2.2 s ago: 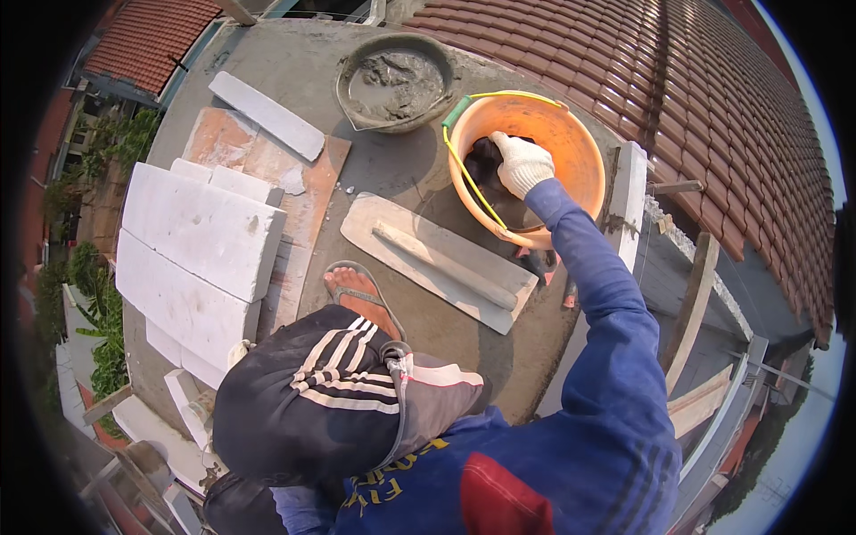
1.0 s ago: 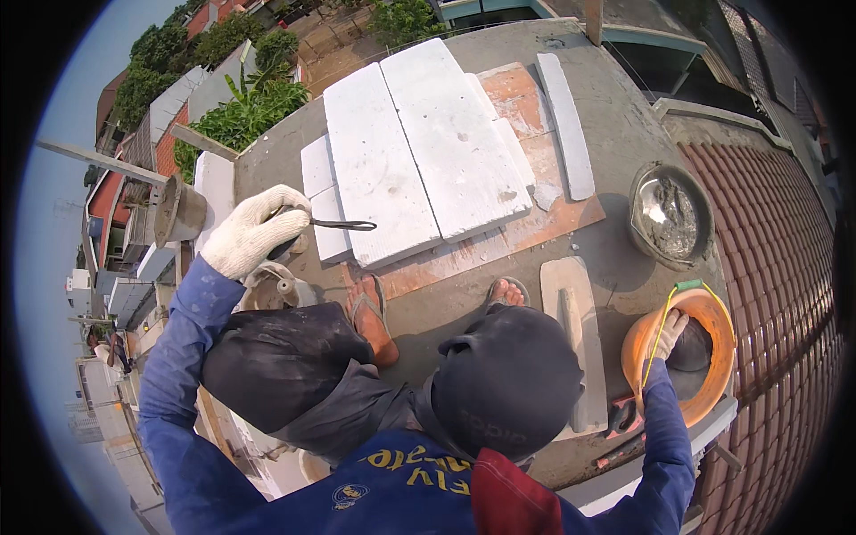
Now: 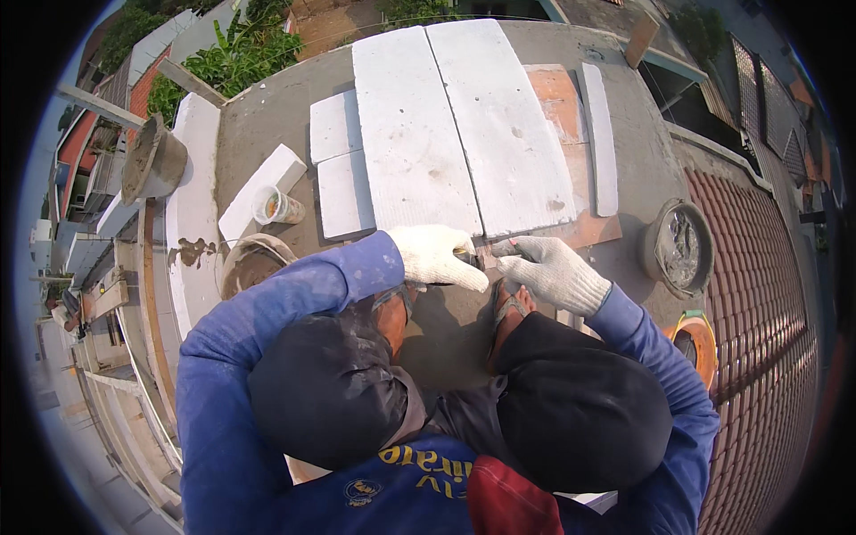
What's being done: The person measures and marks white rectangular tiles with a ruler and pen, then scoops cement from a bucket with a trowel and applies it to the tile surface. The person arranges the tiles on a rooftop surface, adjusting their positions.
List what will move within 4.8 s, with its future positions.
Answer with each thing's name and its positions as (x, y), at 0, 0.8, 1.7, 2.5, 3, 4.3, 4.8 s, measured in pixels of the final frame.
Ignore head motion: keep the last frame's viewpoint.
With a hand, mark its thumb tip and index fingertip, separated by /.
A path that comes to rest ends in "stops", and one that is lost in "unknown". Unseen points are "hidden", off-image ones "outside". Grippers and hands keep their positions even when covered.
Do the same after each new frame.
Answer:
tape measure: (471, 258) (480, 233) (473, 237) (472, 236) (474, 236) stops
left hand: (483, 289)/(461, 268) (402, 240)/(391, 243) (398, 245)/(385, 249) (402, 240)/(391, 235) (401, 244)/(388, 241) (393, 245)/(380, 246) (398, 246)/(382, 248)
right hand: (503, 265)/(499, 259) (579, 218)/(575, 222) (577, 218)/(576, 220) (578, 214)/(577, 219) (577, 214)/(575, 216) (578, 217)/(580, 213) (575, 214)/(578, 210)

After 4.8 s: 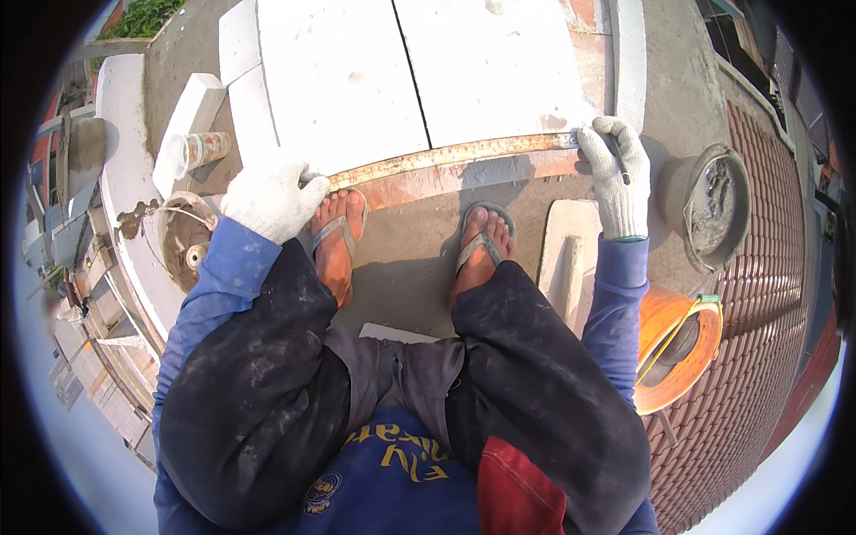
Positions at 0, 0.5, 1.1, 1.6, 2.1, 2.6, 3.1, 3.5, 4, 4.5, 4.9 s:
tape measure: (435, 156) (433, 160) (432, 161) (430, 161) (420, 163) (418, 162) (418, 163) (419, 162) (420, 162) (419, 162) (435, 161)
black pencil: (619, 158) (619, 158) (625, 157) (624, 121) (570, 103) (567, 101) (566, 101) (567, 101) (566, 101) (565, 101) (659, 111)
right hand: (584, 133)/(590, 125) (587, 134)/(592, 126) (604, 131)/(603, 118) (583, 101)/(571, 100) (523, 121)/(524, 117) (522, 120)/(522, 120) (522, 119)/(523, 122) (522, 118)/(524, 120) (522, 119)/(523, 121) (522, 121)/(524, 122) (610, 95)/(601, 85)

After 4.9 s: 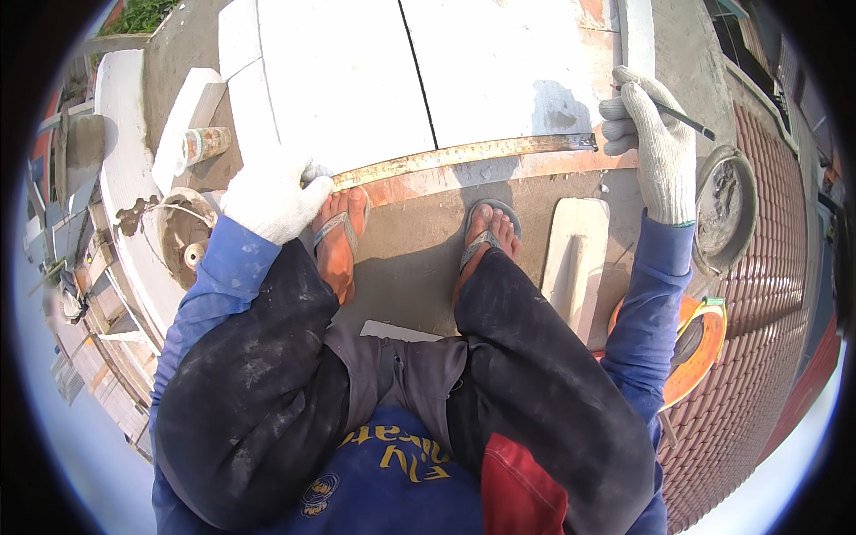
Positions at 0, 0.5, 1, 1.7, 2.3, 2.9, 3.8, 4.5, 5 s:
tape measure: (441, 156) (445, 159) (439, 153) (441, 159) (401, 175) (399, 167) (401, 171) (458, 173) (426, 165)
black pencil: (671, 112) (625, 180) (625, 173) (621, 168) (561, 202) (568, 182) (559, 199) (636, 198) (628, 176)
left hand: (325, 178)/(308, 175) (322, 182)/(310, 180) (324, 177)/(313, 175) (326, 182)/(314, 181) (305, 193)/(293, 193) (315, 183)/(297, 186) (313, 186)/(294, 186) (357, 191)/(346, 182) (294, 190)/(279, 192)
right hand: (622, 94)/(612, 84) (601, 143)/(607, 132) (600, 138)/(608, 127) (594, 136)/(603, 123) (534, 161)/(550, 144) (532, 148)/(546, 133) (528, 164)/(543, 145) (606, 161)/(617, 149) (596, 143)/(605, 136)

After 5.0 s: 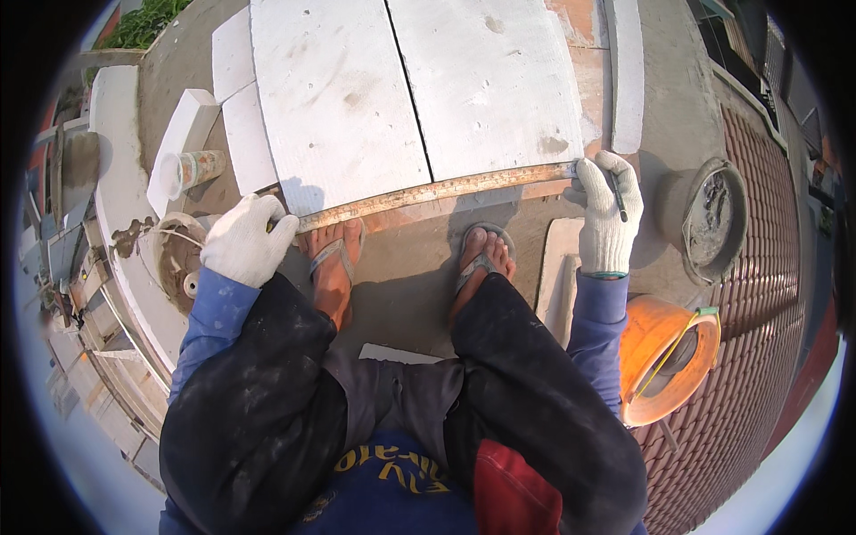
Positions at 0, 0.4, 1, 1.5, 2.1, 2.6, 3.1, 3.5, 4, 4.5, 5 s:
black pencil: (618, 194) (614, 191) (605, 123) (637, 112) (624, 167) (649, 167) (577, 132) stops
right hand: (586, 163)/(594, 155) (588, 162)/(596, 152) (568, 129)/(553, 117) (593, 105)/(576, 92) (590, 148)/(591, 137) (618, 136)/(613, 118) (525, 146)/(531, 145) stops

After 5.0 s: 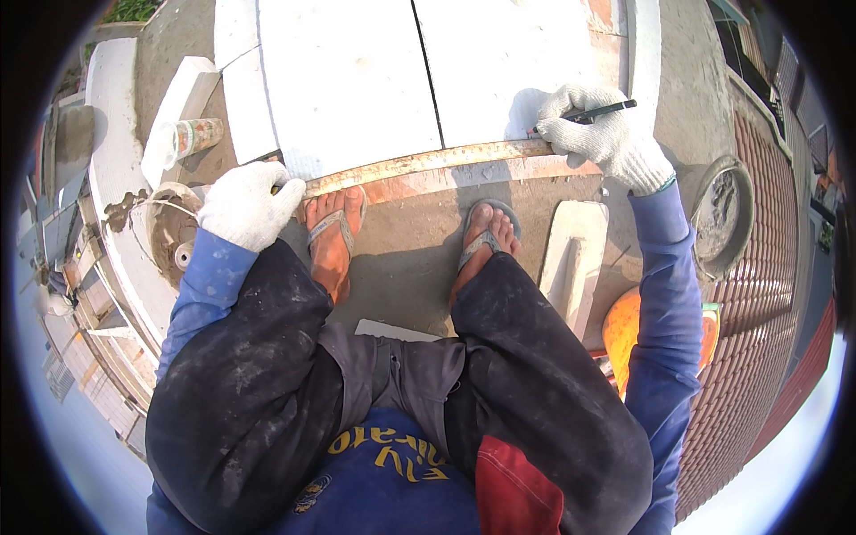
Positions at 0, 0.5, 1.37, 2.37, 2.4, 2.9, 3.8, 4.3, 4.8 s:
tape measure: (415, 162) (416, 164) (353, 184) (325, 180) (324, 180) (326, 179) (325, 180) (328, 179) (353, 176)
black pencil: (591, 114) (606, 110) (503, 204) (418, 121) (420, 120) (420, 116) (422, 120) (423, 119) (615, 257)
left hand: (297, 184)/(282, 187) (300, 185)/(289, 187) (280, 195)/(278, 197) stops
right hand: (541, 125)/(546, 126) (568, 99)/(562, 93) (473, 161)/(482, 145) (373, 143)/(382, 138) (373, 143)/(382, 138) (378, 143)/(386, 139) (378, 143)/(386, 139) (378, 141)/(388, 140) (596, 224)/(590, 201)

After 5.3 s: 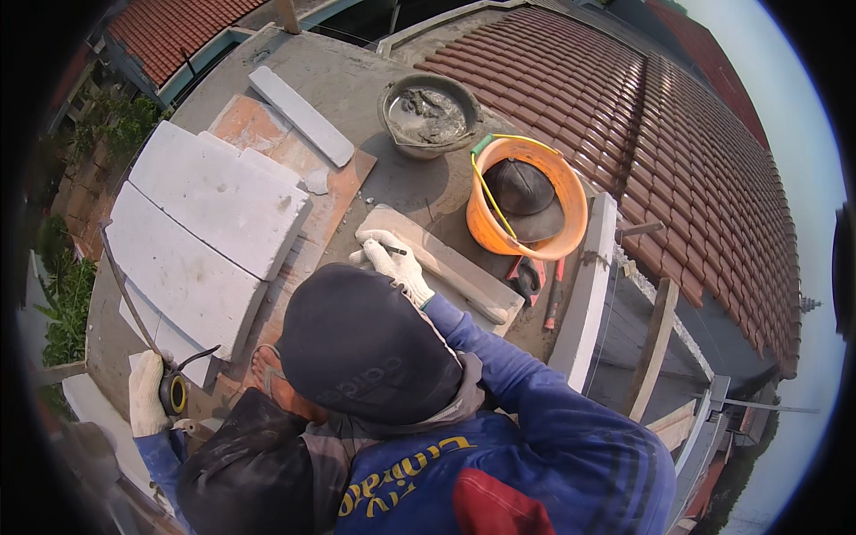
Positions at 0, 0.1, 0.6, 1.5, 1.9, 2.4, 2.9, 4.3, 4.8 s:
tape measure: (171, 391) (155, 387) (193, 349) (207, 289) (176, 237) (142, 178) (139, 187) (136, 195) (136, 194)
black pencil: (389, 249) (390, 254) (409, 260) (301, 172) hidden hidden hidden (153, 120) (153, 119)
left hand: (159, 356)/(169, 361) (140, 352)/(152, 359) (188, 360)/(190, 365) (186, 333)/(188, 333) (155, 268)/(161, 273) (116, 230)/(116, 238) (112, 231)/(111, 242) stops
right hand: (370, 245)/(360, 239) (370, 249)/(359, 243) (386, 257)/(377, 251) (268, 189)/(270, 171) (201, 169)/(207, 163) (181, 103)/(185, 101) (174, 121)/(181, 116) (149, 145)/(156, 142) (150, 145)/(158, 142)

